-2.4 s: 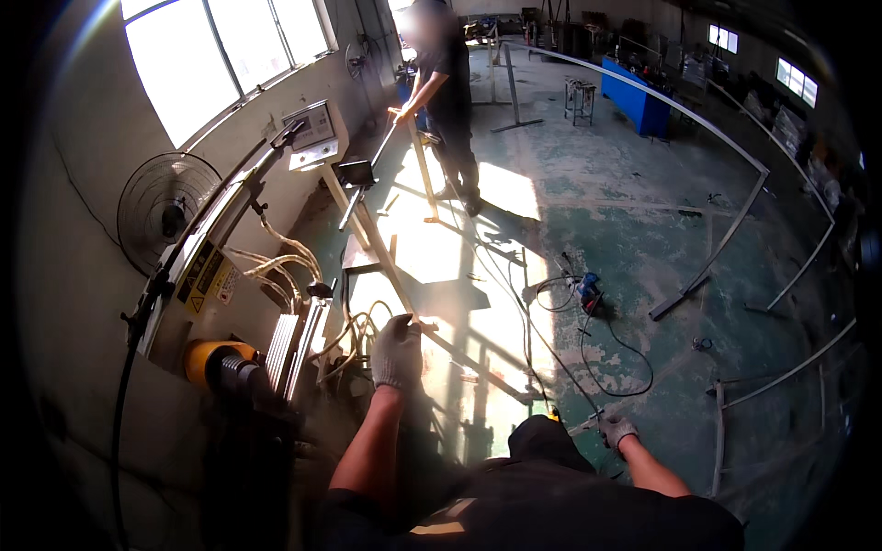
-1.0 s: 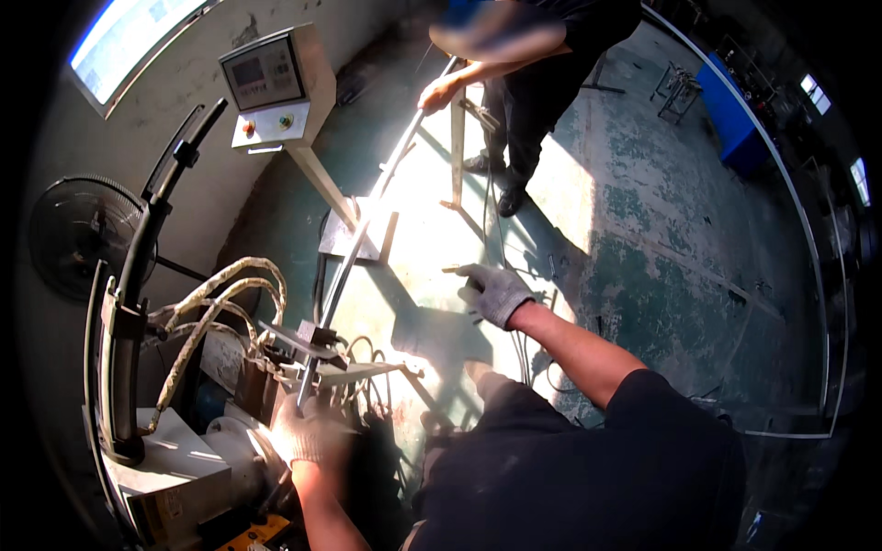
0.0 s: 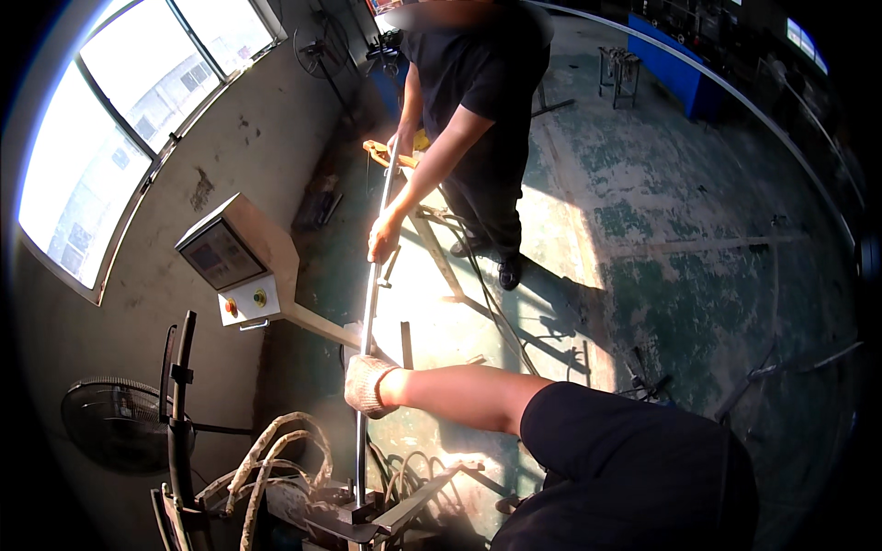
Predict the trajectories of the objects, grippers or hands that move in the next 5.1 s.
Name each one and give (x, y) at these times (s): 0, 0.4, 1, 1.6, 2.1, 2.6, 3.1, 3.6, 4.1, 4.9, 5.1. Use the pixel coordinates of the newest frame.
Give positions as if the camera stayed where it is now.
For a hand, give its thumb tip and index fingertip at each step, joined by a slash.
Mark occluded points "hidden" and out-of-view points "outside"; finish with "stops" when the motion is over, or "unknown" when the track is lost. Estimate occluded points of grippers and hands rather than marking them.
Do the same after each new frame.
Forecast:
long steel rod: (368, 324) (368, 326) (355, 462) (363, 456) (373, 421) (368, 417) (385, 385) (373, 416) (360, 429) (368, 395) (361, 445)
left hand: outside outside outside (368, 545)/(356, 541) (358, 547)/(354, 547) outside/(364, 550) outside outside outside outside outside
right hand: (374, 401)/(374, 396) (374, 398)/(375, 394) (370, 395)/(371, 390) (367, 382)/(378, 376) (384, 393)/(376, 390) (377, 395)/(372, 392) (365, 385)/(376, 380) (380, 393)/(378, 392) (373, 400)/(370, 398) (373, 433)/(371, 429) (362, 449)/(363, 448)

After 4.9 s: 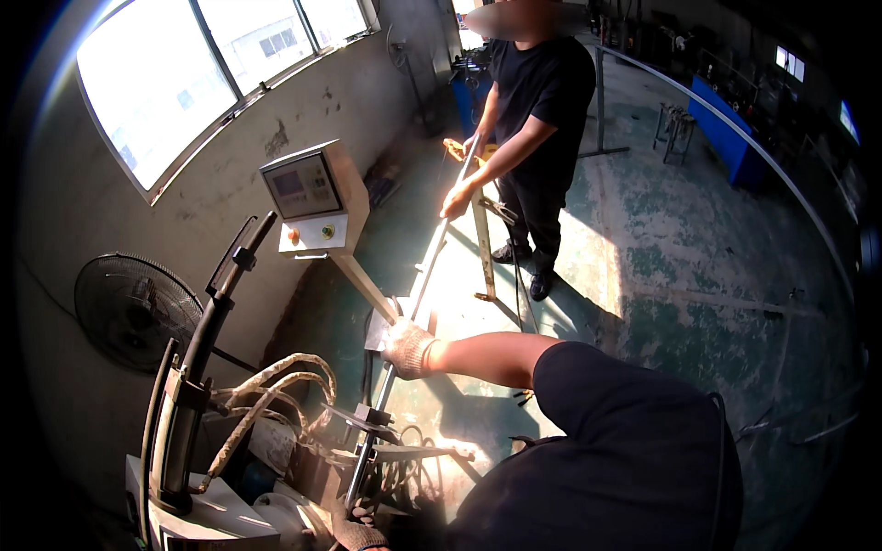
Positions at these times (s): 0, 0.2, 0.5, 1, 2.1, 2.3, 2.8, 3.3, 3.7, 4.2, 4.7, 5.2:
long steel rod: (408, 320) (390, 363) (392, 380) (387, 359) stops
left hand: (328, 503)/(341, 497) (330, 512)/(343, 505) (333, 543)/(343, 537) outside outside outside outside outside outside outside outside outside
right hand: (399, 361)/(397, 359) (384, 375)/(385, 375) (393, 366)/(394, 364) (192, 538)/(168, 525) outside outside outside outside (406, 547)/(404, 543) outside (349, 504)/(357, 506) (349, 492)/(357, 496)

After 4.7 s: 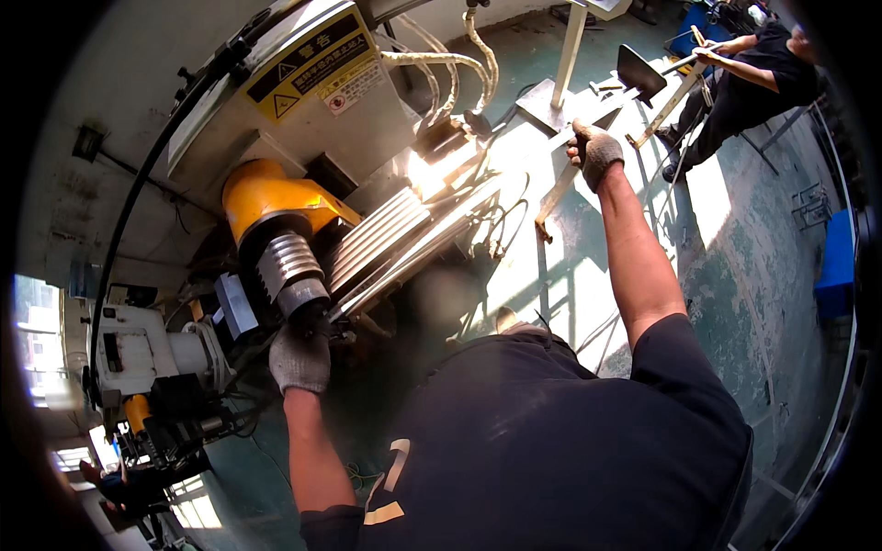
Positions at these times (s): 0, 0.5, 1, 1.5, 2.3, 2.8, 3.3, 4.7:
tape measure: (309, 335) (316, 341) (312, 339) (313, 338) (314, 343) (313, 337) (320, 330) (319, 421)
left hand: (321, 324)/(312, 322) (322, 320)/(314, 318) (319, 318)/(310, 324) (321, 319)/(310, 325) (325, 316)/(306, 305) (326, 311)/(308, 315) (317, 319)/(309, 314) (325, 418)/(324, 415)
right hand: (572, 118)/(569, 129) (569, 115)/(566, 126) (570, 116)/(567, 127) (566, 117)/(564, 127) (555, 119)/(554, 132) (555, 120)/(554, 133) (565, 116)/(561, 129) (346, 381)/(348, 361)

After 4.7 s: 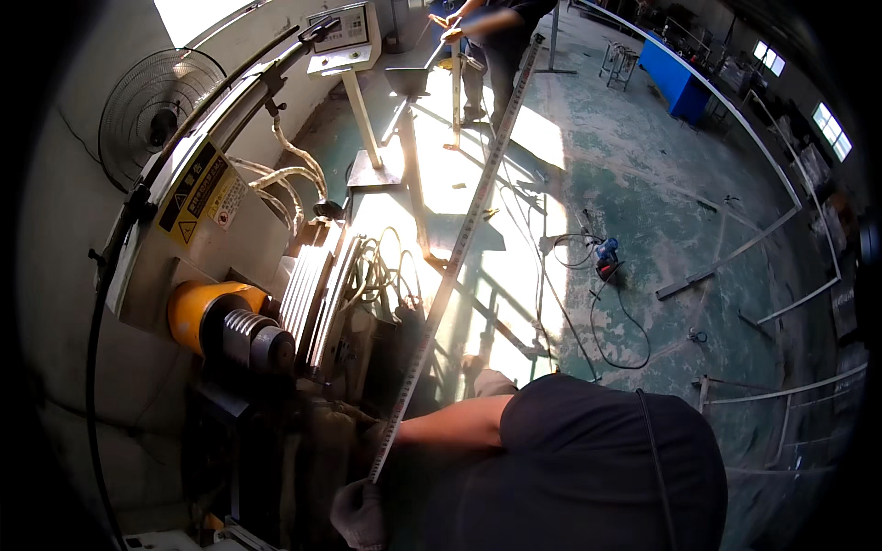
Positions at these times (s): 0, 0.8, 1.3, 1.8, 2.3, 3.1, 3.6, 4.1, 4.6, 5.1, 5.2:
tape measure: (367, 493) (412, 437) (424, 395) (410, 430) (447, 537) outside outside outside outside (435, 500) (440, 469)
left hand: (370, 486)/(367, 485) (420, 426)/(418, 427) (430, 389)/(424, 388) (419, 412)/(416, 419) (454, 533)/(452, 536) outside outside outside outside (446, 487)/(442, 493) (450, 458)/(445, 465)
right hand: (371, 463)/(360, 448) (405, 246)/(402, 233) (485, 343)/(487, 342) (496, 335)/(499, 337) (446, 412)/(439, 406) (310, 483)/(289, 460) (309, 480)/(289, 458) (308, 447)/(302, 440) (345, 525)/(334, 513) (471, 397)/(480, 388) (470, 378)/(478, 376)

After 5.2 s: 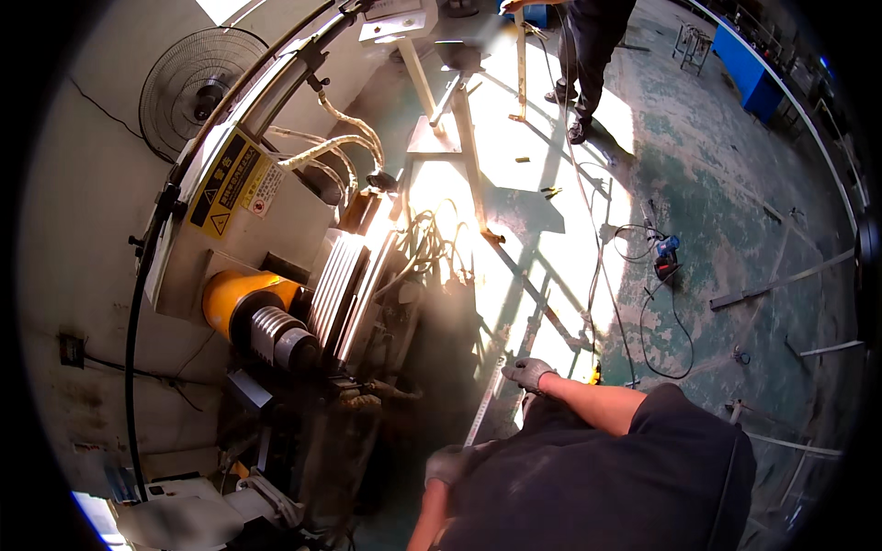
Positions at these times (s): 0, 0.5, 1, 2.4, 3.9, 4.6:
long steel rod: (459, 76) (459, 76) (459, 76) (459, 76) (480, 48) (479, 49)
tape measure: (458, 456) (458, 380) (394, 233) (346, 213) hidden hidden
left hand: (469, 448)/(464, 452) (469, 371)/(467, 379) (397, 244)/(392, 238) (338, 203)/(316, 205) (435, 126)/(433, 138) (435, 125)/(435, 137)
right hand: (504, 372)/(514, 369) (505, 261)/(505, 265) (486, 198)/(486, 204) (493, 137)/(490, 145) (457, 72)/(461, 91) (457, 71)/(462, 89)

